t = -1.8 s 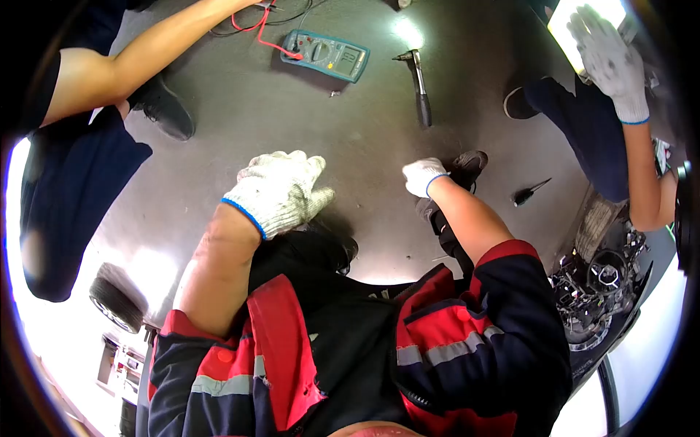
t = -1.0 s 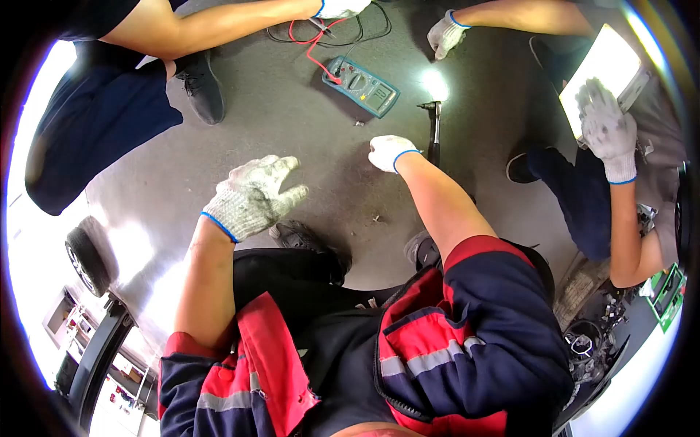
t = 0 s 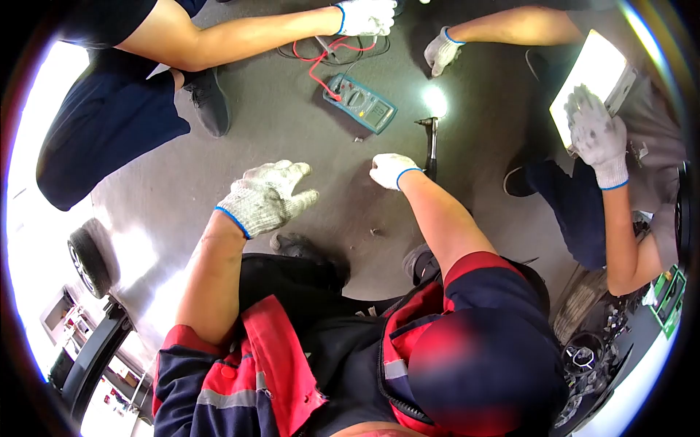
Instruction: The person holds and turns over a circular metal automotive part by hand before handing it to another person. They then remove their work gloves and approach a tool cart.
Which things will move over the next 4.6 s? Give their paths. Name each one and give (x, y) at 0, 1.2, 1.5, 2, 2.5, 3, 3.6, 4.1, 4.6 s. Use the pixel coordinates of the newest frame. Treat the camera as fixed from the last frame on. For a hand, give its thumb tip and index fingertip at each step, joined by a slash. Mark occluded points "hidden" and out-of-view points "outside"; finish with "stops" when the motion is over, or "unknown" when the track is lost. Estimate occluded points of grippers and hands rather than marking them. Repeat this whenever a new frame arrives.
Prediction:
right hand: (378, 173)/(379, 174) (424, 227)/(429, 200) (419, 228)/(424, 203) (418, 234)/(423, 207) stops

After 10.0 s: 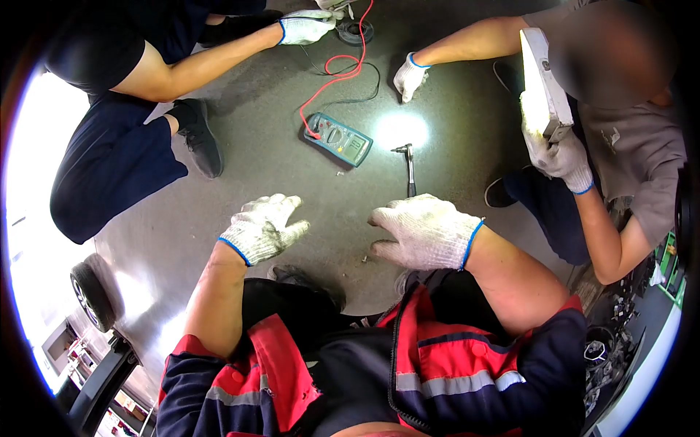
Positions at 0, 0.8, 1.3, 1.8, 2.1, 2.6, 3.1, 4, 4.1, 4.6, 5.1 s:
right hand: (380, 247)/(389, 226) (379, 248)/(387, 226) (373, 253)/(380, 227) (309, 335)/(294, 271) (337, 309)/(322, 252) (333, 297)/(324, 242) (388, 235)/(395, 214) (376, 252)/(376, 222) stops

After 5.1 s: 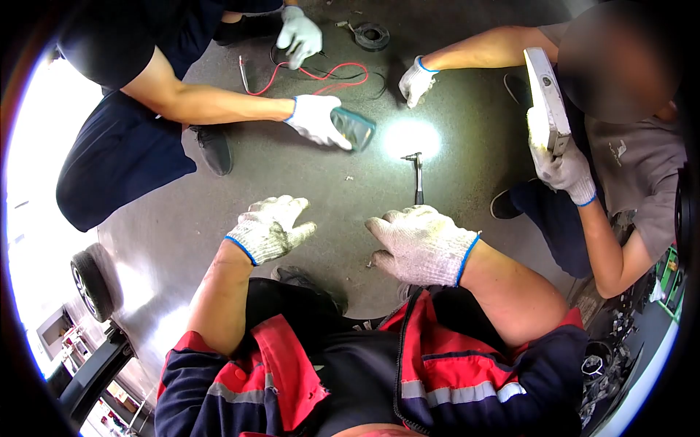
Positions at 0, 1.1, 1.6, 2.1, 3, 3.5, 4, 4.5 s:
right hand: (381, 257)/(386, 230) (380, 260)/(383, 229) (405, 283)/(405, 282) (383, 272)/(393, 250) (376, 268)/(385, 240) stops

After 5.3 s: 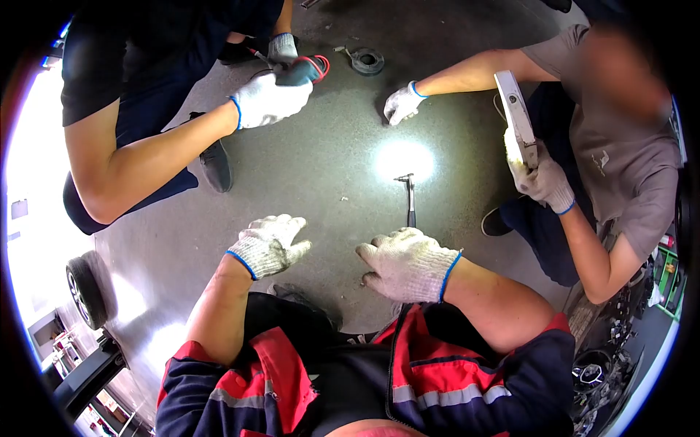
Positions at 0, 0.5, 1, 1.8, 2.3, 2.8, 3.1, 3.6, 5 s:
right hand: (370, 280)/(375, 255) (370, 281)/(377, 255) (369, 281)/(374, 252) (366, 280)/(373, 256) (367, 283)/(374, 258) (368, 278)/(377, 256) (367, 228)/(378, 197) (374, 252)/(383, 233) (372, 251)/(377, 230)

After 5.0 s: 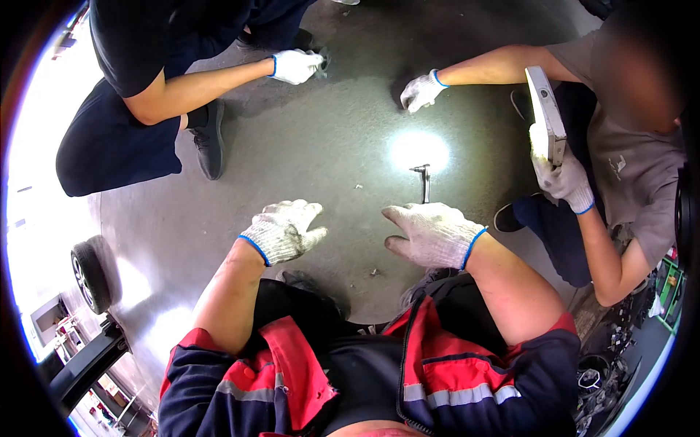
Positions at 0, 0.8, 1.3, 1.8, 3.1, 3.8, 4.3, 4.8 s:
black metal ring with a short wire (clutch coil): (319, 61) (319, 61) (319, 61) (326, 147) (357, 198) (358, 203) (366, 203) (400, 210)
left hand: (323, 232)/(314, 209) (322, 234)/(313, 212) (311, 211)/(304, 193) (330, 148)/(307, 146) (311, 192)/(311, 182) (304, 204)/(306, 197) (305, 204)/(304, 192) (350, 243)/(337, 202)
right hand: (393, 241)/(397, 219) (392, 242)/(397, 218) (387, 242)/(395, 221) (406, 269)/(408, 240) (383, 204)/(366, 198) (381, 214)/(365, 209) (378, 219)/(362, 213) (380, 228)/(377, 206)

